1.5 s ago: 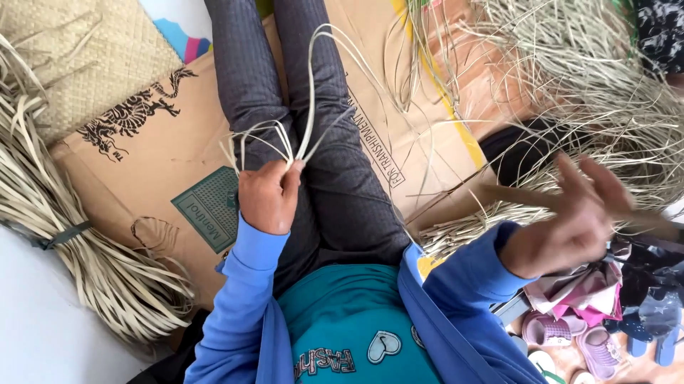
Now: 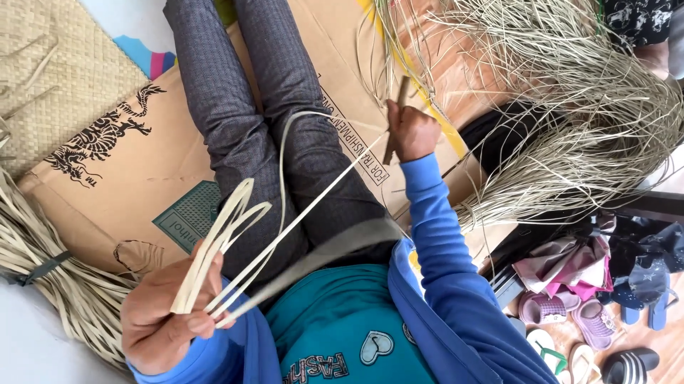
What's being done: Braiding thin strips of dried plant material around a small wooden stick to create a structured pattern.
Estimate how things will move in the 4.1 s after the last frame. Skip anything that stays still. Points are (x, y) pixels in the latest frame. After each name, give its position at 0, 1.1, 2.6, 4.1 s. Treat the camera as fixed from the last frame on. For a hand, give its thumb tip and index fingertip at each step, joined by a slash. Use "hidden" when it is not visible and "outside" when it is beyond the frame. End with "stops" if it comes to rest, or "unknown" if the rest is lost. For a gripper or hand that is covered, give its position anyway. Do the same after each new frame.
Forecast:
small flat wooden stick: (397, 119) (319, 188) (376, 195) (413, 137)
few thin dried plant strips: (208, 304) (299, 194) (307, 200) (241, 269)
left hand: (219, 302)/(227, 314) (317, 199)/(300, 222) (314, 207)/(315, 214) (250, 280)/(257, 281)
right hand: (390, 101)/(399, 124) (300, 179)/(329, 194) (368, 179)/(357, 195) (410, 118)/(414, 141)

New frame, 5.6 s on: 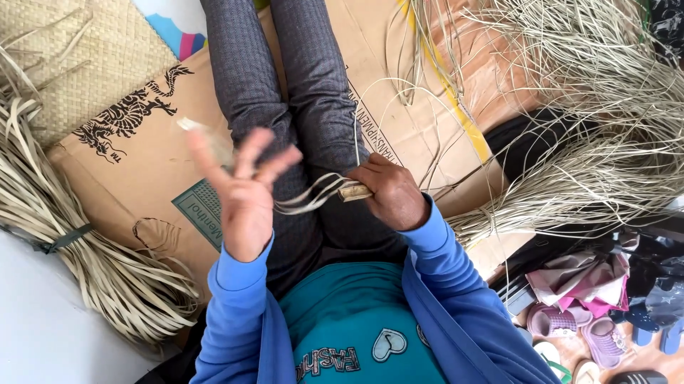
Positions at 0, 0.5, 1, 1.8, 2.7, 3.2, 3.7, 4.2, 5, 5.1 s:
small flat wooden stick: (366, 190) (363, 188) (359, 200) (499, 42) (491, 65) (513, 75) (490, 117) stops
few thin dried plant strips: (310, 197) (333, 186) (330, 203) (356, 214) (372, 257) (375, 253) (378, 255) (381, 260) (293, 207) (293, 209)
small bundle of dried plant strips: (419, 43) (419, 43) (419, 43) (419, 43) (419, 43) (419, 43) (419, 43) outside outside outside
left hand: (249, 181)/(210, 144) (323, 188)/(334, 164) (325, 205)/(325, 201) (350, 224)/(353, 225) (365, 257)/(363, 268) (369, 249)/(366, 261) (371, 251)/(369, 263) (374, 256)/(373, 267) outside outside
right hand: (353, 183)/(348, 180) (359, 189)/(359, 188) (356, 207)/(361, 213) (444, 53)/(446, 43) (467, 62)/(467, 63) (477, 83)/(491, 80) (462, 55)/(464, 61) (408, 62)/(431, 46) outside outside

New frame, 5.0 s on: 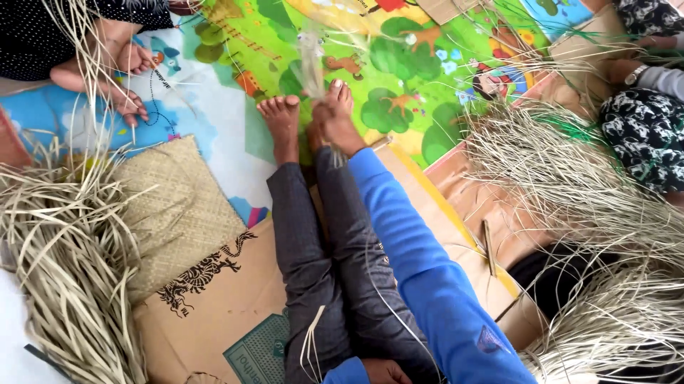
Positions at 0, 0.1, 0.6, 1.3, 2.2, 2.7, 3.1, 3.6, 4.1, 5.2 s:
few thin dried plant strips: (312, 333) (311, 335) (298, 334) (398, 374) outside (285, 359) (419, 382) (411, 380) (409, 368) (342, 303)
small bundle of dried plant strips: (312, 69) (293, 84) (310, 144) (302, 165) (311, 166) (311, 166) (310, 164) (301, 141) (311, 205) (311, 205)
left hand: (299, 142)/(294, 146) (274, 92)/(266, 89) (280, 80)/(274, 84) (384, 380)/outside outside outside outside outside (399, 382)/outside (338, 305)/(336, 320)
right hand: (336, 106)/(343, 91) (308, 115)/(320, 102) (327, 159)/(315, 173) (330, 194)/(336, 195) (465, 231)/(471, 225) (311, 207)/(334, 154) (342, 202)/(352, 196) (326, 172)/(335, 169) (418, 182)/(417, 177) outside

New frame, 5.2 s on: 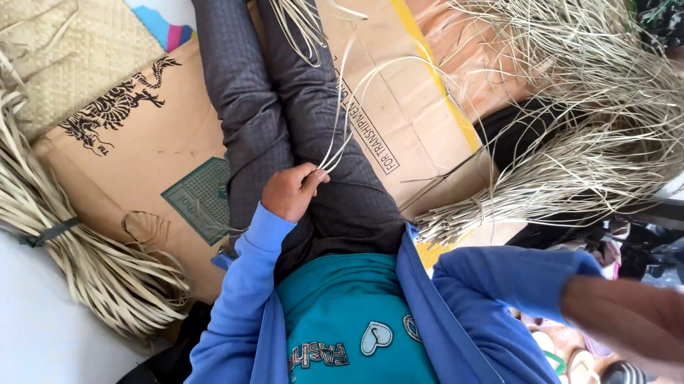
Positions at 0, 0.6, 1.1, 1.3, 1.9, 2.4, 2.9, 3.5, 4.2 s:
small flat wooden stick: hidden (343, 172) (332, 166) (344, 155) (420, 122) (343, 183) (356, 144) (411, 123) (351, 141)
few thin dried plant strips: (326, 167) (321, 174) (323, 174) (336, 181) (271, 221) (328, 189) (314, 220) (302, 209) (326, 230)
left hand: (322, 169)/(319, 185) (321, 179)/(321, 188) (321, 181)/(316, 194) (338, 184)/(327, 203) (273, 228)/(273, 246) (330, 190)/(307, 216) (316, 223)/(285, 247) (306, 209)/(288, 236) (327, 225)/(303, 253)
right hand: outside (337, 160)/(327, 167) (320, 162)/(340, 182) (334, 150)/(360, 168) (420, 100)/(418, 117) (328, 166)/(334, 187) (339, 132)/(366, 146) (407, 104)/(395, 125) (334, 131)/(361, 144)

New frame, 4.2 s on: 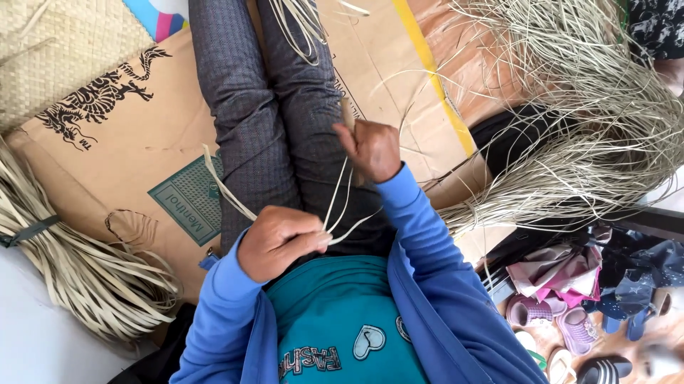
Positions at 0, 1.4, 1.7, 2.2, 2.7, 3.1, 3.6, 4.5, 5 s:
small flat wooden stick: (352, 139) (376, 114) (411, 106) (326, 182) (351, 114) (377, 145) (322, 175) (371, 174) (308, 206)
few thin dried plant strips: (326, 230) (291, 255) (294, 210) (319, 193) (262, 243) (295, 198) (310, 194) (316, 189) (303, 211)
left hand: (332, 228)/(305, 257) (292, 261)/(279, 280) (297, 206)/(270, 243) (320, 206)/(321, 205) (267, 253)/(255, 274) (300, 198)/(286, 228) (316, 197)/(299, 230) (311, 191)/(297, 215) (297, 209)/(281, 233)
right hand: (336, 128)/(362, 142) (367, 96)/(380, 114) (411, 87)/(401, 101) (308, 169)/(334, 188) (340, 98)/(358, 117) (372, 126)/(355, 142) (305, 158)/(328, 182) (367, 159)/(365, 136) (288, 193)/(311, 206)

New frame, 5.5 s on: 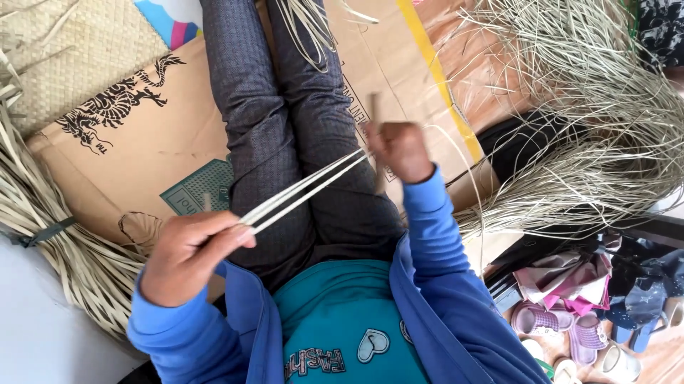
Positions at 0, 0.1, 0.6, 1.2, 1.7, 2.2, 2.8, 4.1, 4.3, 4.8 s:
small flat wooden stick: (377, 142) (416, 121) (338, 164) (324, 177) (316, 162) (356, 160) (333, 172) (412, 141) (351, 174) (343, 151)
few thin dried plant strips: (256, 219) (231, 217) (309, 187) (303, 179) (300, 174) (308, 168) (311, 169) (305, 186) (329, 182) (324, 209)
left hand: (244, 225)/(248, 253) (217, 229)/(226, 246) (300, 182)/(297, 198) (300, 171)/(297, 178) (306, 183)/(302, 171) (306, 174)/(306, 182) (313, 180)/(311, 181) (316, 190)/(297, 207) (334, 189)/(315, 205) (328, 220)/(330, 227)
right hand: (367, 127)/(385, 151) (410, 102)/(417, 127) (333, 142)/(315, 157) (299, 155)/(314, 185) (296, 155)/(325, 163) (347, 156)/(327, 150) (314, 168)/(325, 169) (409, 125)/(392, 136) (340, 160)/(340, 172) (327, 142)/(345, 150)

